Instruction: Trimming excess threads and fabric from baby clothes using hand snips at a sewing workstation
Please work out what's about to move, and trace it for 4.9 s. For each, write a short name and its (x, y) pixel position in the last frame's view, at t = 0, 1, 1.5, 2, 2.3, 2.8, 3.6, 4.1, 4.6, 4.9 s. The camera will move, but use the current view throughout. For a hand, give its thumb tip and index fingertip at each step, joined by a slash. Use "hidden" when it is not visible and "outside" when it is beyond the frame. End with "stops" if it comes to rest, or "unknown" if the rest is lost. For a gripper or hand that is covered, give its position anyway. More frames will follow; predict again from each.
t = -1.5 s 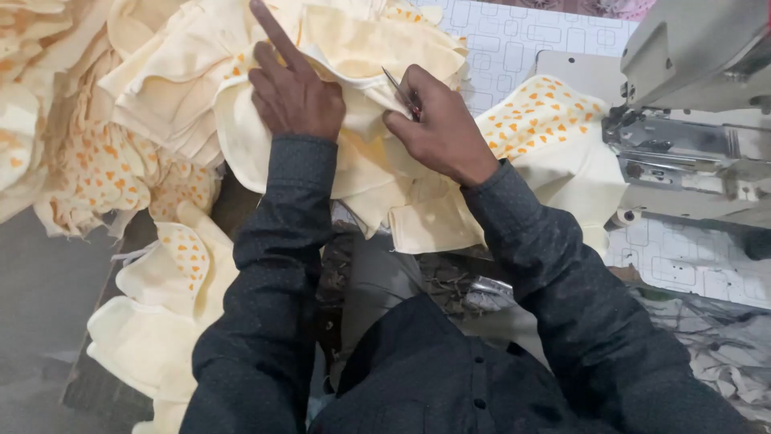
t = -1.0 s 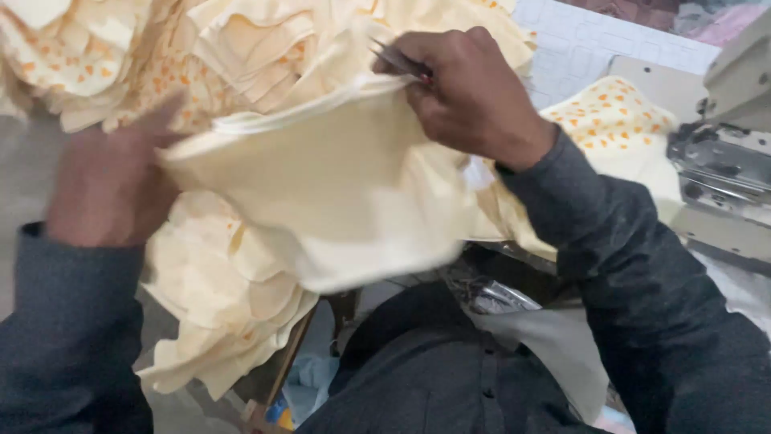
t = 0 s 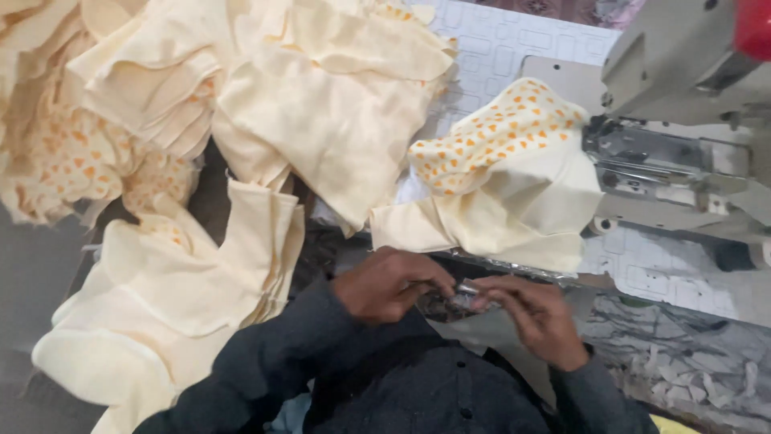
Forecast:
red-handled thread snips: (467, 291) (612, 237) (614, 246) (620, 244) (627, 243) (615, 244) (553, 238) (620, 221) (635, 224) (652, 216)
cream baby garment with orange hearts: (512, 181) (514, 224) (510, 220) (514, 188) (517, 172) (514, 162) (512, 142) (525, 166) (542, 151) (539, 152)
left hand: (424, 286)/(451, 294) (434, 335)/(434, 328) (407, 281)/(417, 286) (405, 236)/(436, 248) (416, 203)/(455, 224) (428, 192)/(465, 210) (432, 182)/(457, 186) (510, 278)/(535, 269) (584, 242)/(598, 233) (600, 270)/(607, 248)
right hand: (495, 292)/(475, 285) (637, 204)/(587, 195) (575, 236)/(581, 209) (583, 233)/(586, 205) (593, 230)/(597, 203) (583, 229)/(595, 227) (561, 198)/(552, 201) (597, 197)/(589, 195) (602, 198)/(615, 210) (610, 181)/(634, 209)

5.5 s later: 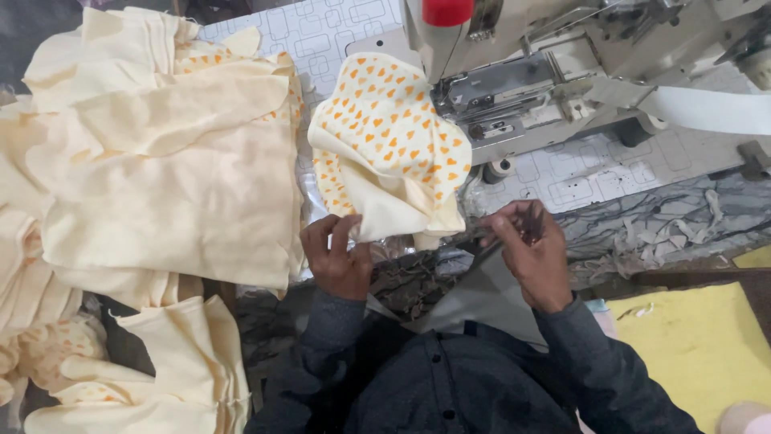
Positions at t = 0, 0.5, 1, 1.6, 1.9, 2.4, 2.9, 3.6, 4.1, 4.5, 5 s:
red-handled thread snips: (525, 227) (500, 221) (475, 216) (463, 219) (520, 183) (510, 181) (491, 194) (546, 206) (521, 189) (504, 181) (462, 216)
cream baby garment with orange hearts: (385, 151) (384, 197) (373, 196) (403, 206) (430, 198) (405, 186) (397, 166) (413, 178) (395, 145) (374, 147) (387, 141)
left hand: (354, 231)/(357, 220) (454, 325)/(407, 352) (430, 312)/(417, 302) (431, 156)/(450, 136) (456, 190)/(460, 154) (400, 119)/(412, 98) (352, 175)/(386, 191) (431, 225)/(410, 195) (416, 135)/(369, 116) (305, 149)/(281, 170) (441, 177)/(455, 149)
right hand: (498, 216)/(501, 214) (400, 237)/(389, 230) (466, 199)/(445, 193) (422, 208)/(416, 218) (477, 189)/(470, 186) (462, 185)/(467, 169) (450, 189)/(467, 181) (494, 209)/(495, 203) (472, 190)/(477, 177) (464, 165)/(477, 163) (420, 206)/(431, 224)

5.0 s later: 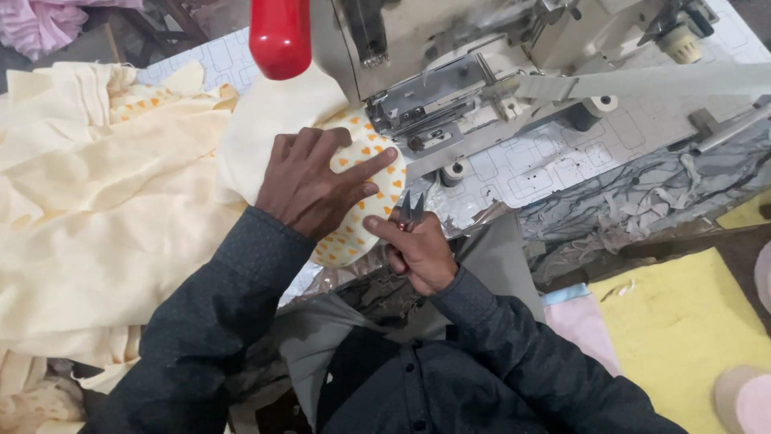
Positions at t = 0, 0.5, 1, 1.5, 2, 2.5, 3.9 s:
red-handled thread snips: (408, 219) (438, 172) (445, 167) (428, 187) (378, 259) (385, 274) (442, 185)
cream baby garment with orange hearts: (313, 157) (310, 145) (317, 138) (324, 129) (271, 106) (262, 93) (262, 93)
cream baby garment with orange hearts: (108, 217) (108, 217) (108, 217) (108, 217) (108, 217) (141, 222) (335, 220)
left hand: (377, 185)/(387, 155) (365, 202)/(359, 146) (371, 193)/(363, 162) (302, 126)/(280, 86) (278, 139)/(273, 117) (77, 161)/(77, 152) (368, 158)/(367, 136)
right hand: (364, 216)/(379, 232) (389, 173)/(394, 177) (396, 165)/(402, 172) (373, 188)/(378, 182) (351, 266)/(341, 271) (359, 286)/(349, 289) (395, 187)/(398, 183)

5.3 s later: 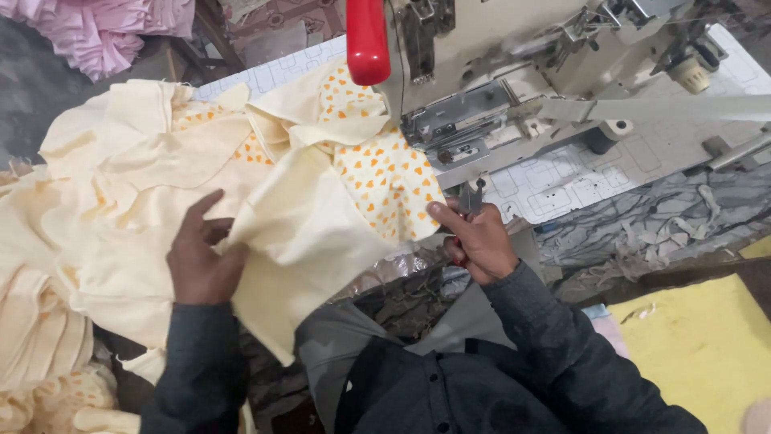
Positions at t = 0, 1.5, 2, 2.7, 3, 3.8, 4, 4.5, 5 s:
red-handled thread snips: (469, 207) (473, 202) (475, 198) (456, 304) (395, 314) (407, 290) (391, 298) (369, 293) (357, 281)
cream baby garment with orange hearts: (313, 102) (313, 102) (312, 116) (302, 160) (303, 157) (277, 253) (281, 253) (281, 250) (275, 253)
cream baby garment with orange hearts: (337, 217) (387, 203) (373, 188) (382, 190) stops
left hand: (239, 250)/(219, 193) (402, 202)/(391, 139) (306, 105)/(317, 94) (307, 274)/(327, 237) (334, 222)/(329, 233) (355, 277)/(344, 266) (339, 275)/(333, 267) stops
right hand: (429, 206)/(432, 209) (440, 200)/(439, 184) (438, 199)/(439, 186) (439, 289)/(424, 254) (387, 311)/(368, 282) (404, 276)/(384, 267) (387, 278)/(369, 282) (365, 277)/(359, 286) (355, 268)/(357, 280)

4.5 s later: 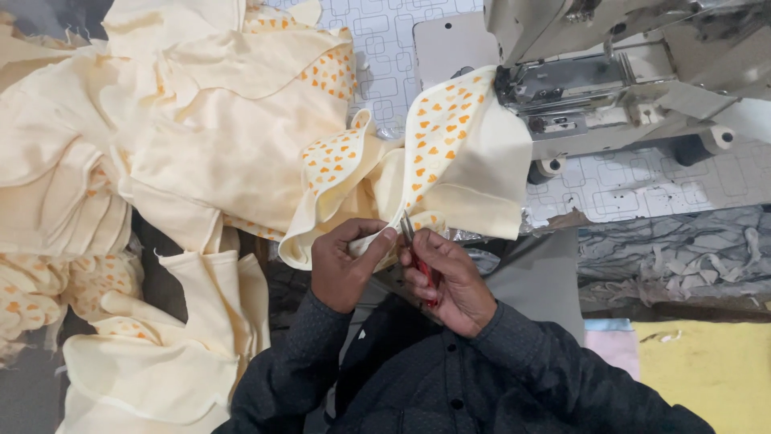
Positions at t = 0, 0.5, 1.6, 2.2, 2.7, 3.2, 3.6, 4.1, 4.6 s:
red-handled thread snips: (418, 256) (408, 241) (415, 232) (398, 231) (329, 209) (297, 205) (197, 192) (119, 429) hidden
cream baby garment with orange hearts: (340, 190) (334, 192) (329, 196) (324, 191) (314, 239) (306, 239) (192, 367) outside (122, 433)
left hand: (394, 230)/(387, 223) (391, 231)/(387, 217) (374, 232)/(366, 215) (385, 243)/(379, 228) (393, 312)/(374, 301) (308, 229)/(301, 247) (187, 404)/(204, 355) outside outside/(94, 418)
right hand: (418, 238)/(408, 246) (409, 227)/(408, 240) (400, 249)/(410, 222) (399, 243)/(402, 226) (344, 217)/(339, 195) (317, 211)/(315, 201) (202, 248)/(251, 225) (113, 385)/outside (230, 379)/(215, 384)

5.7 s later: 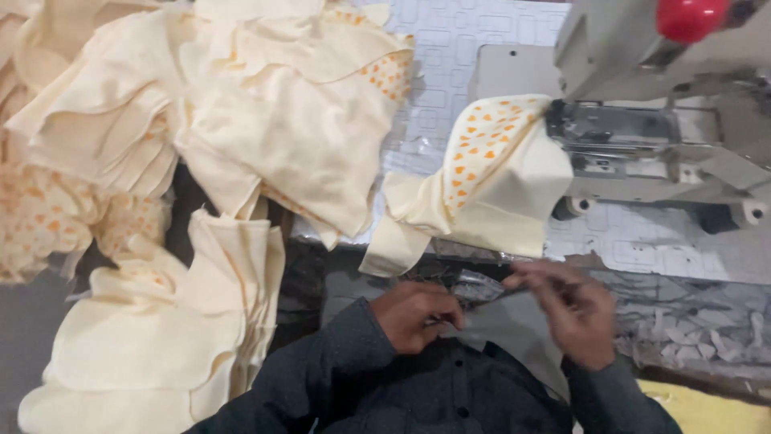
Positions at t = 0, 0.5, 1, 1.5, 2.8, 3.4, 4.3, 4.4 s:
red-handled thread snips: (476, 301) (573, 219) (582, 260) (589, 216) (598, 213) (570, 205) (609, 193) (607, 180)
cream baby garment with orange hearts: (494, 175) (517, 166) (535, 200) (514, 212) (537, 149) (549, 144) (583, 108) (591, 106)
left hand: (441, 327)/(460, 326) (436, 223)/(447, 201) (392, 265)/(400, 248) (368, 328)/(382, 317) (391, 199)/(412, 209) (430, 241)/(453, 243) (566, 195)/(565, 191) (565, 216)/(559, 195)
right hand: (532, 277)/(517, 264) (540, 209)/(564, 201) (536, 263)/(548, 238) (538, 209)/(547, 202) (554, 203)/(556, 195) (546, 192)/(544, 180) (558, 166)/(593, 188) (566, 157)/(598, 181)

